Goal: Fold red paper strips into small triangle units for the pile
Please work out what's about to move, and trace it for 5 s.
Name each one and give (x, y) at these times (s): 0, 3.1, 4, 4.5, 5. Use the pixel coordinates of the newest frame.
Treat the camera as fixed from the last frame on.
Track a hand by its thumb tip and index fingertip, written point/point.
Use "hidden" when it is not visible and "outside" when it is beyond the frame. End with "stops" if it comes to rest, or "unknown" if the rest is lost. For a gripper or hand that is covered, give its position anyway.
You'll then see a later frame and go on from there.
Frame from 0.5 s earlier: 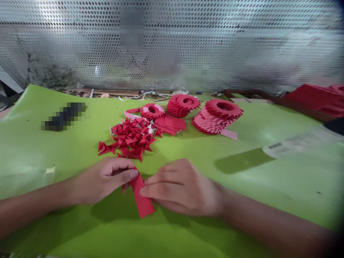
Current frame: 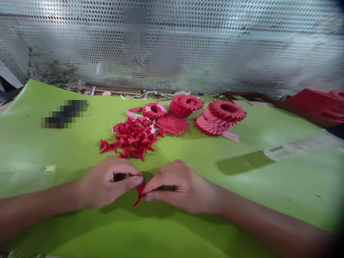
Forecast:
red paper strip: (140, 191) (143, 189) (140, 187) (145, 186) (146, 181)
left hand: (144, 177)/(134, 192) (138, 182)/(126, 195) (139, 181)/(131, 192) (142, 181)/(131, 193) (141, 177)/(137, 188)

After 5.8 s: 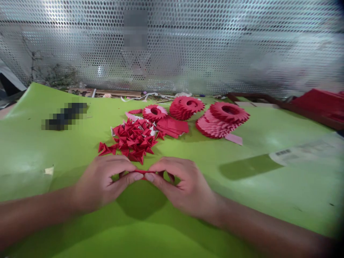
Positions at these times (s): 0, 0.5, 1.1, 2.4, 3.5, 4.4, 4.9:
red paper strip: (141, 173) (143, 172) (142, 173) (142, 173) (141, 165) (138, 179) (144, 174)
left hand: (141, 172)/(139, 178) (141, 171)/(139, 177) (139, 170)/(142, 173) (138, 170)/(139, 177) (136, 163)/(135, 172) (139, 180)/(130, 183) (138, 198)/(143, 184)
right hand: (147, 173)/(146, 177) (147, 173)/(146, 178) (146, 174)/(144, 177) (145, 170)/(144, 174) (146, 165)/(142, 169) (150, 176)/(143, 177) (156, 183)/(149, 184)

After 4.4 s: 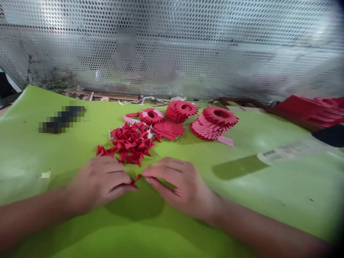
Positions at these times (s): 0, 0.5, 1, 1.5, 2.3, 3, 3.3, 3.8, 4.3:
red paper strip: (136, 181) (142, 176) (145, 178) (145, 176) (148, 174) (140, 173) (143, 192) (140, 201) (139, 201)
left hand: (137, 182)/(128, 185) (136, 200)/(141, 186) (135, 196)/(146, 186) (134, 199)/(147, 183) (136, 201)/(147, 182) (139, 179)/(138, 192) (143, 188)/(136, 207) (140, 185)/(129, 206) (141, 184)/(127, 205)
right hand: (148, 178)/(141, 178) (153, 184)/(146, 186) (147, 171)/(151, 172) (147, 171)/(151, 173) (149, 174)/(148, 166) (142, 183)/(143, 185) (147, 180)/(144, 182) (150, 194)/(142, 196) (139, 195)/(146, 199)

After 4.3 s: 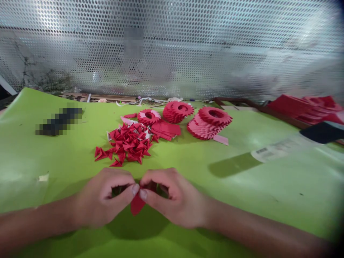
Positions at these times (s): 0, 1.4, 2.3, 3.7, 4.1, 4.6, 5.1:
red paper strip: (138, 201) (135, 185) (139, 181) (138, 170) (134, 173) (144, 179) (139, 181)
left hand: (139, 184)/(125, 205) (134, 174)/(130, 188) (133, 185)/(137, 177) (133, 171)/(133, 173) (133, 173)/(132, 186) (137, 180)/(135, 195) (134, 179)/(120, 194)
right hand: (137, 195)/(144, 199) (143, 192)/(145, 197) (146, 191)/(141, 191) (139, 176)/(142, 168) (136, 180)/(138, 170) (136, 187)/(135, 171) (139, 174)/(141, 187)

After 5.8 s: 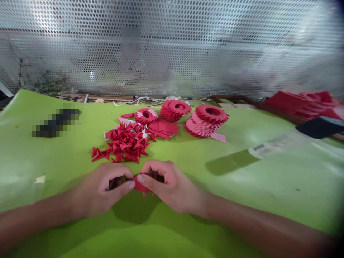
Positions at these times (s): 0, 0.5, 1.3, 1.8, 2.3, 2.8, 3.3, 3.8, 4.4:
red paper strip: (140, 184) (138, 187) (139, 190) (135, 178) (132, 178) (131, 179) (128, 185) (125, 186) (128, 183)
left hand: (136, 180)/(127, 191) (135, 187)/(127, 195) (130, 188)/(134, 192) (130, 178)/(127, 185) (127, 173)/(130, 185) (128, 175)/(129, 187) (129, 182)/(118, 198) (130, 184)/(118, 198) (132, 183)/(122, 194)
right hand: (135, 178)/(141, 188) (133, 181)/(141, 190) (133, 180)/(138, 190) (134, 186)/(141, 193) (140, 172)/(140, 185) (135, 179)/(140, 189) (137, 172)/(141, 188) (132, 182)/(141, 193) (136, 178)/(140, 190)

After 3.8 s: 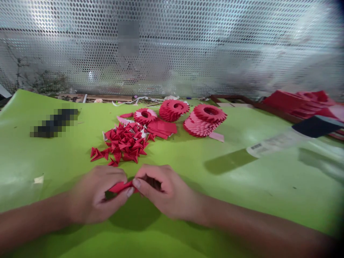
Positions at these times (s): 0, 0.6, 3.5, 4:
red paper strip: (124, 186) (126, 183) (127, 207) (128, 206)
left hand: (129, 183)/(117, 198) (131, 183)/(121, 194) (121, 188)/(119, 200) (121, 188)/(119, 199)

